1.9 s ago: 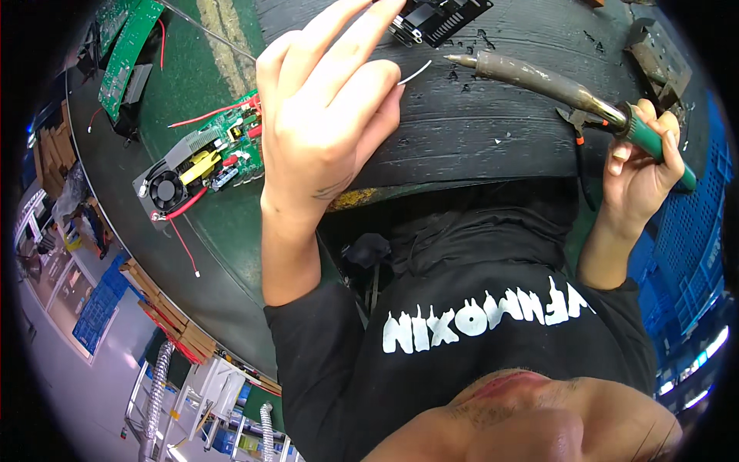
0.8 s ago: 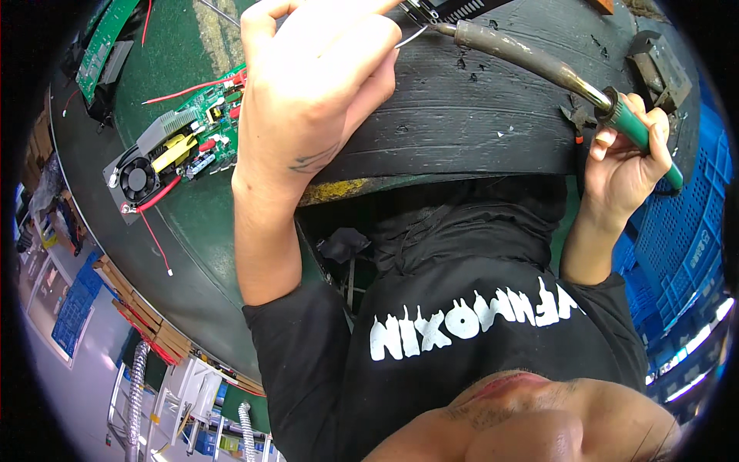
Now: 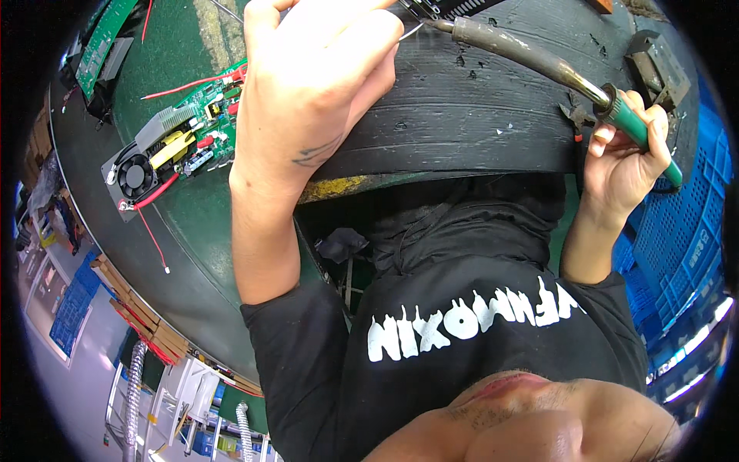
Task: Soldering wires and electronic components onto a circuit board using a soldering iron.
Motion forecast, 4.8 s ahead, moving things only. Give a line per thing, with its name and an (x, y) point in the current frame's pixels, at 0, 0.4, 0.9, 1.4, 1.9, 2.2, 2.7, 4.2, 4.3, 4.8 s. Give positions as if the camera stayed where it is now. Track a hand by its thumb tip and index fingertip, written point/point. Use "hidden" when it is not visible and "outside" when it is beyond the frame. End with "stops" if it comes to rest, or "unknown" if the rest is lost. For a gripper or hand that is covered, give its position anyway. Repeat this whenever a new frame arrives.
green-handled soldering iron: (581, 84) (581, 84) (587, 87) (594, 89) (599, 87) (596, 85) (595, 85) (618, 99) (620, 103) (625, 114)
silver solder wire: (405, 36) (407, 32) (406, 41) (398, 42) (416, 28) (416, 27) (416, 26) outside stops
green circuit board with fan and red wires: (187, 136) (187, 136) (187, 136) (187, 136) (187, 136) (187, 136) (187, 136) (187, 136) (190, 142) (263, 133)
left hand: (376, 39)/(387, 31) (431, 33)/(434, 30) (409, 37)/(413, 33) (422, 29)/(420, 25) (431, 19)/(414, 18) unknown
right hand: (661, 126)/(642, 124) (660, 127)/(642, 123) (663, 130)/(645, 128) (674, 145)/(659, 143) (673, 140)/(658, 139) (671, 138)/(655, 135) (671, 136)/(654, 132) (675, 153)/(663, 154) (677, 155)/(664, 155) (681, 175)/(671, 171)

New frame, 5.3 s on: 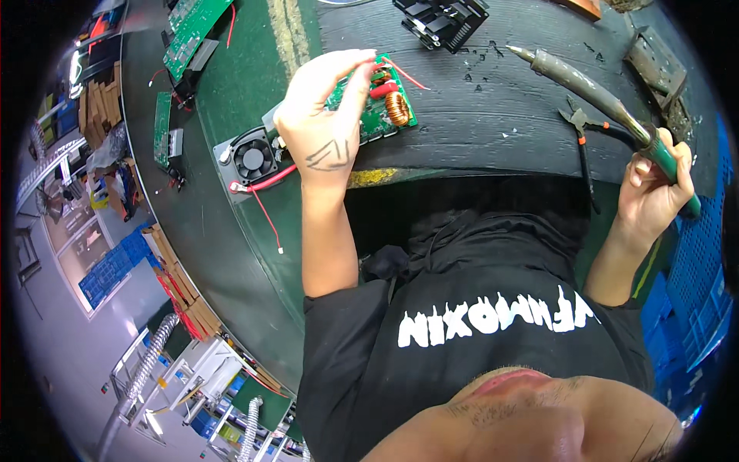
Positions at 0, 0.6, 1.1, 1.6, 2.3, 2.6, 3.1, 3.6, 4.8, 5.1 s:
green-handled soldering iron: (619, 114) (615, 111) (606, 100) (576, 94) (556, 84) (552, 83) (546, 93) (539, 98) stops
green circuit board with fan and red wires: (344, 106) (310, 122) stops
left hand: (365, 67)/(363, 56) (405, 77)/(405, 67) (396, 53)/(397, 41) (411, 41)/(413, 29) (412, 31)/(395, 27) stops
right hand: (685, 163)/(674, 160) (679, 152)/(667, 149) (674, 135)/(660, 136) (651, 116)/(632, 117) (635, 108)/(617, 109) (629, 111)/(614, 114) (620, 127)/(607, 128) (611, 147)/(599, 127) (608, 175)/(602, 143) (603, 166)/(601, 137)

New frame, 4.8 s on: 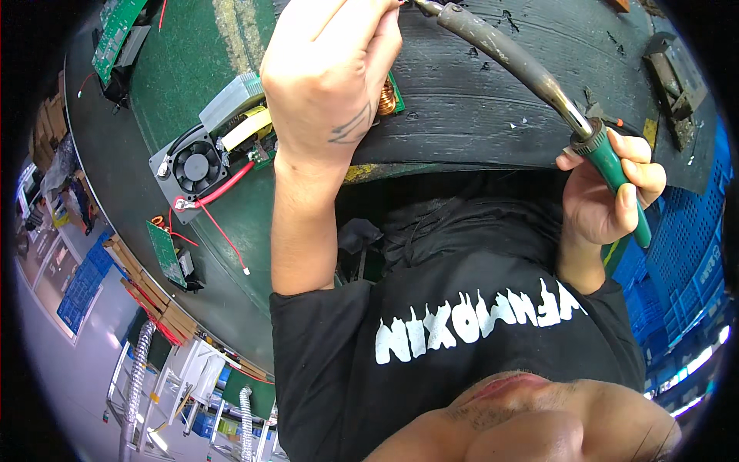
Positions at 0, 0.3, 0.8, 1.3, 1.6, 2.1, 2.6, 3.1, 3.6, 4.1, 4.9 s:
green-handled soldering iron: (559, 102) (554, 98) (549, 96) (549, 96) (548, 96) (554, 101) (556, 99) (554, 98) (552, 97) (575, 109) (629, 85)
right hand: (629, 198)/(630, 164) (625, 187)/(629, 157) (620, 180)/(623, 154) unknown

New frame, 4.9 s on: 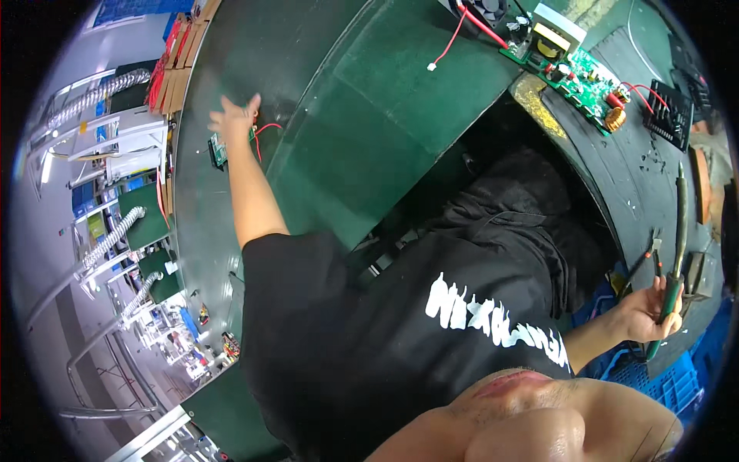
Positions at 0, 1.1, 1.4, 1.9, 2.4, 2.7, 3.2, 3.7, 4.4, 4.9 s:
green-handled soldering iron: (680, 248) (665, 255) (669, 253) (667, 254) (661, 245) (665, 247) (686, 282) hidden hidden hidden
green circuit board with fan and red wires: (226, 146) (228, 170) (263, 141) (308, 140) stops
left hand: (259, 94)/(224, 97) (231, 157)/(230, 152) (248, 125)/(247, 125) (633, 97)/(645, 90) (653, 113)/(660, 111) (654, 118)/(667, 118) (664, 123)/(673, 123) (656, 117)/(666, 118) stops
right hand: (672, 322)/(675, 302) (665, 320)/(664, 309) (665, 325)/(671, 310) (666, 320)/(672, 306) (672, 311)/(671, 290) (675, 305)/(675, 286) (691, 355)/(700, 316) unknown

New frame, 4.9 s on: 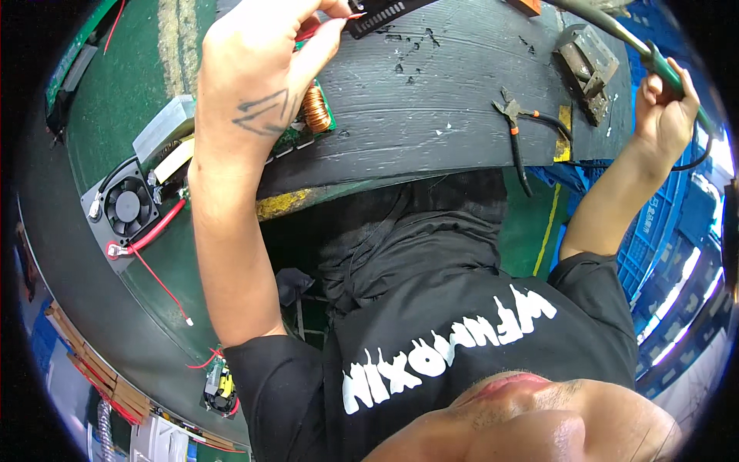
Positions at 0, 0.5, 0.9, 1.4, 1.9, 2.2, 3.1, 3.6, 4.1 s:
green-handled soldering iron: (624, 35) (573, 52) (558, 48) (542, 41) (539, 41) (536, 43) (544, 53) stops
right hand: (681, 74)/(664, 56) (653, 92)/(627, 68) (637, 89)/(608, 64) (624, 80)/(594, 59) (626, 80)/(594, 59) (614, 83)/(588, 63) (626, 96)/(597, 72) stops

